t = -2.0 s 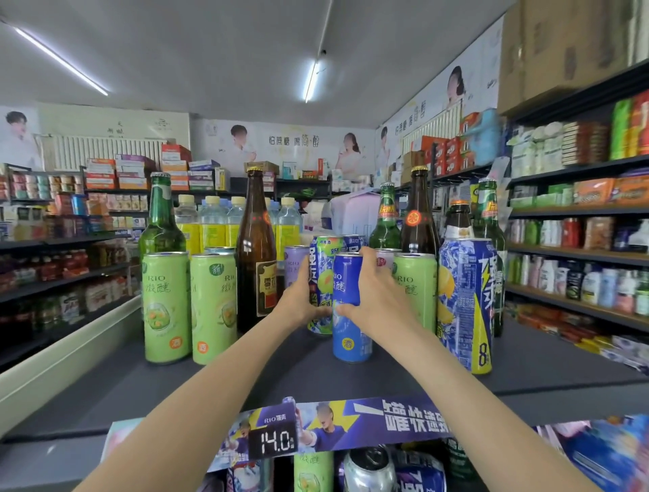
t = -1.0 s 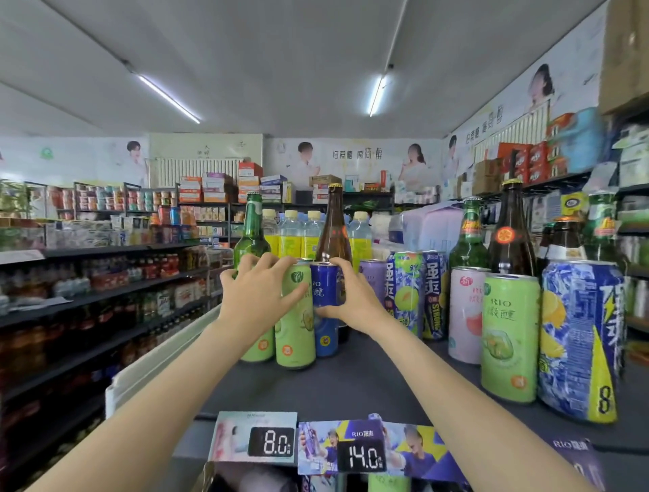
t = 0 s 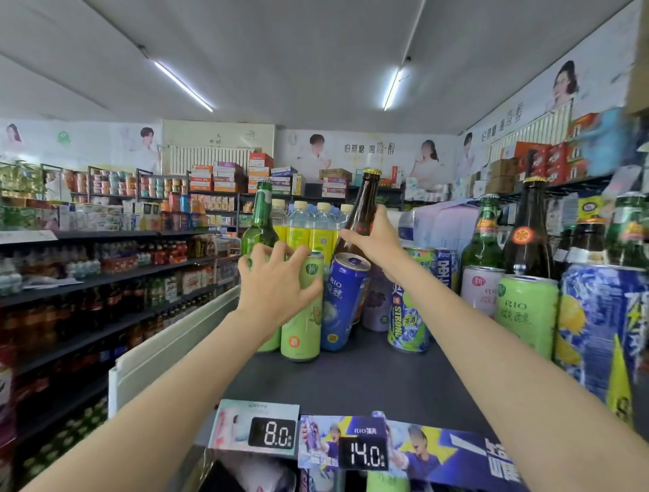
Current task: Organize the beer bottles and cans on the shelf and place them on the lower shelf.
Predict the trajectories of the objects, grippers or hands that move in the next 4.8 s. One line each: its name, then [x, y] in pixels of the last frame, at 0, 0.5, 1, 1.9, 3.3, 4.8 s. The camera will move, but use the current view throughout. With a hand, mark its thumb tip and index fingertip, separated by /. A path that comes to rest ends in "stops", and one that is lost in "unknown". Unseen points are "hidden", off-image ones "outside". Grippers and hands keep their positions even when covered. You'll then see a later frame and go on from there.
slim blue RIO can: [344, 302] [381, 348] [376, 349] [348, 315] [339, 324] hidden
tall brown beer bottle with yellow label: [354, 246] [354, 258] [362, 262] [401, 276] [480, 299] outside
left hand: [323, 271]/[305, 249] [384, 314]/[381, 259] [376, 367]/[394, 318] [374, 288]/[364, 257] [348, 325]/[344, 288] outside
right hand: [338, 230]/[359, 213] [336, 229]/[357, 212] [339, 231]/[360, 210] [376, 231]/[393, 204] [438, 237]/[484, 197] outside

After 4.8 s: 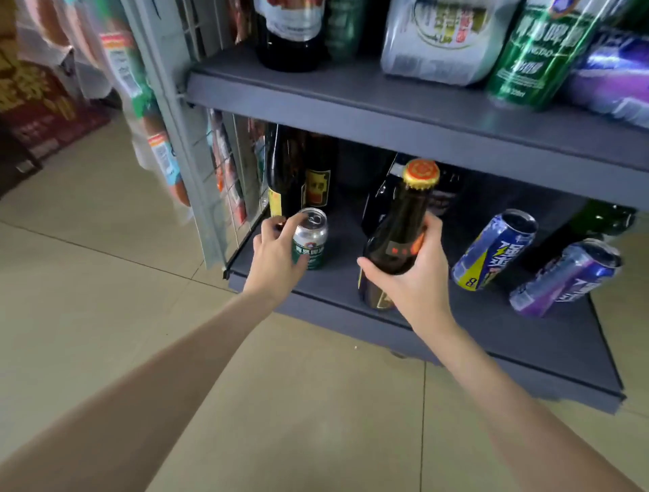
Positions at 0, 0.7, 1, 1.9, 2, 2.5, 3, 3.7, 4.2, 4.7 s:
tall brown beer bottle with yellow label: [396, 241] [366, 224] [363, 223] [322, 187] [334, 195] stops
green and silver Tsingtao can: [309, 239] [313, 237] [303, 236] [281, 233] [281, 233] [327, 288] outside outside outside outside
tall purple and blue Strong can: [611, 76] [611, 76] [611, 76] [611, 76] [611, 76] [611, 76] [611, 76] [611, 76] [618, 108] outside
left hand: [301, 253]/[304, 212] [321, 244]/[308, 222] [310, 240]/[298, 218] [290, 250]/[278, 215] [289, 249]/[276, 214] [337, 298]/[325, 252] [451, 64]/[470, 21] [495, 128]/[486, 66] outside outside
right hand: [356, 265]/[398, 212] [349, 219]/[393, 181] [352, 270]/[383, 237] [322, 224]/[353, 196] [330, 239]/[357, 206] [320, 315]/[331, 230] [599, 206]/outside [571, 82]/outside [646, 119]/outside outside

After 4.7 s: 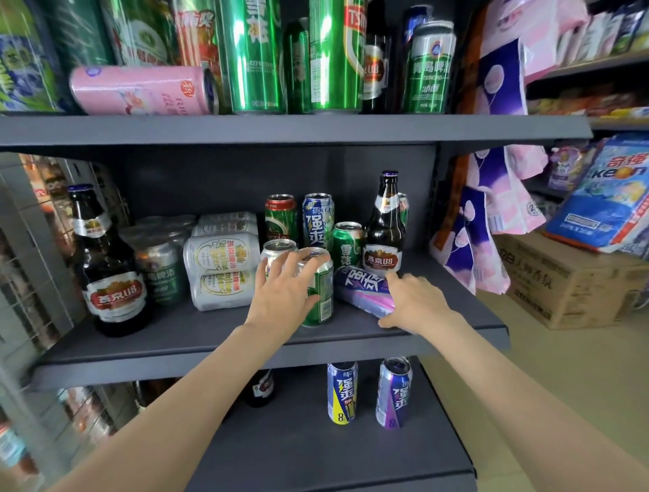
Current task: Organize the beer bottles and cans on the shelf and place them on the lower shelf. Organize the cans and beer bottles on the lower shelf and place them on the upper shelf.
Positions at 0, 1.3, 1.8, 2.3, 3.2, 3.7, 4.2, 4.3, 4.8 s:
green and silver Tsingtao can: [315, 287] [296, 280] hidden hidden hidden hidden hidden hidden hidden
tall purple and blue Strong can: [367, 291] outside hidden hidden outside outside outside outside outside
tall blue and yellow Strong can: [342, 393] [302, 464] hidden hidden hidden outside outside stops
left hand: [317, 288]/[323, 245] [187, 483]/[199, 429] unknown
right hand: [377, 320]/[388, 276] [298, 479]/[304, 428] unknown

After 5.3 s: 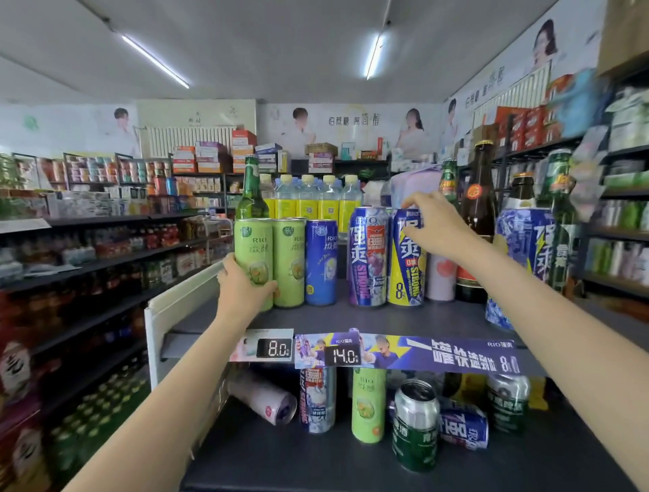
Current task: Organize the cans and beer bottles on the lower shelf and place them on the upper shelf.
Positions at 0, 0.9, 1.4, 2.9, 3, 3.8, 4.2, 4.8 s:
slim pink RIO can: [441, 276] [441, 269] [384, 268] [333, 266] stops
tall blue and yellow lemon Strong can: [522, 259] [522, 259] [522, 259] [551, 266] [540, 266] [615, 289] stops
short brown beer bottle with orange cap: [521, 192] [521, 192] [521, 192] [527, 252] [519, 250] [644, 339] outside outside
left hand: [275, 283]/[239, 259] [368, 272]/[372, 223] [303, 269]/[303, 233] [531, 273]/[478, 219] [519, 268]/[464, 219] [452, 371]/[448, 338] outside outside
right hand: [406, 227]/[400, 204] [448, 245]/[446, 218] [378, 228]/[382, 216] [525, 251]/[532, 208] [514, 261]/[524, 216] [644, 366]/[602, 285] outside outside

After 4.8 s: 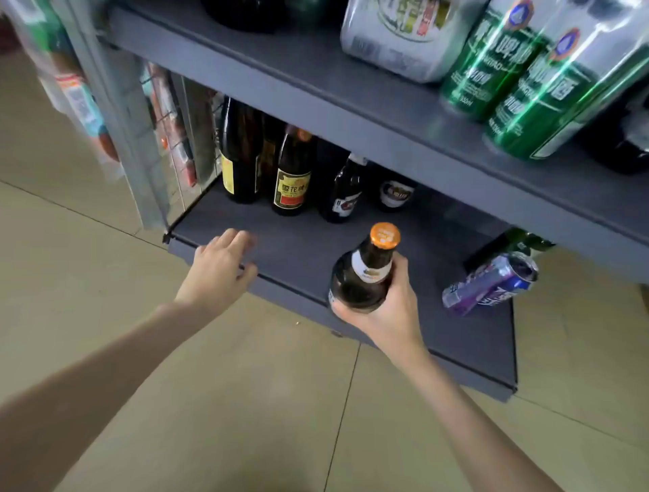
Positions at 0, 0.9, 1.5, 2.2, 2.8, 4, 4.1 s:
short brown beer bottle with orange cap: [365, 271] [374, 206] [380, 216] stops
left hand: [251, 262]/[251, 246] [242, 254]/[253, 237] [318, 224]/[340, 198] [554, 137]/outside unknown
right hand: [333, 305]/[368, 256] [347, 220]/[388, 196] [465, 280]/[519, 248] unknown

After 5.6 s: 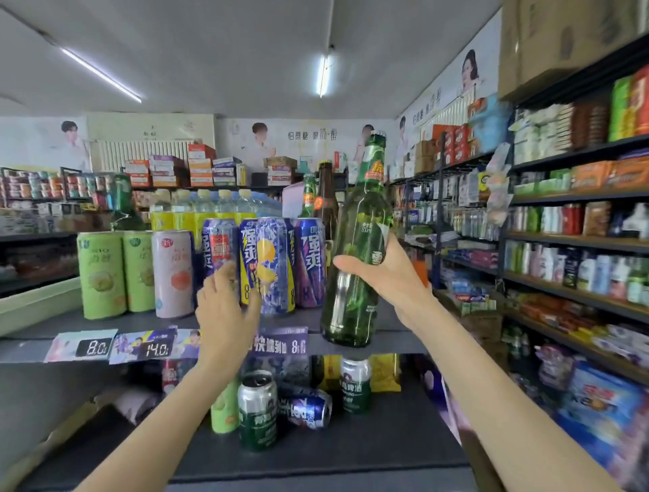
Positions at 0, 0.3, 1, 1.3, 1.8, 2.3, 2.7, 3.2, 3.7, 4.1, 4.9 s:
green glass beer bottle: [358, 249] [281, 447] outside outside outside outside outside stops
left hand: [252, 288]/[229, 264] outside outside outside outside outside outside outside outside outside outside
right hand: [332, 255]/[361, 229] outside/[279, 429] outside outside outside outside outside outside outside outside outside

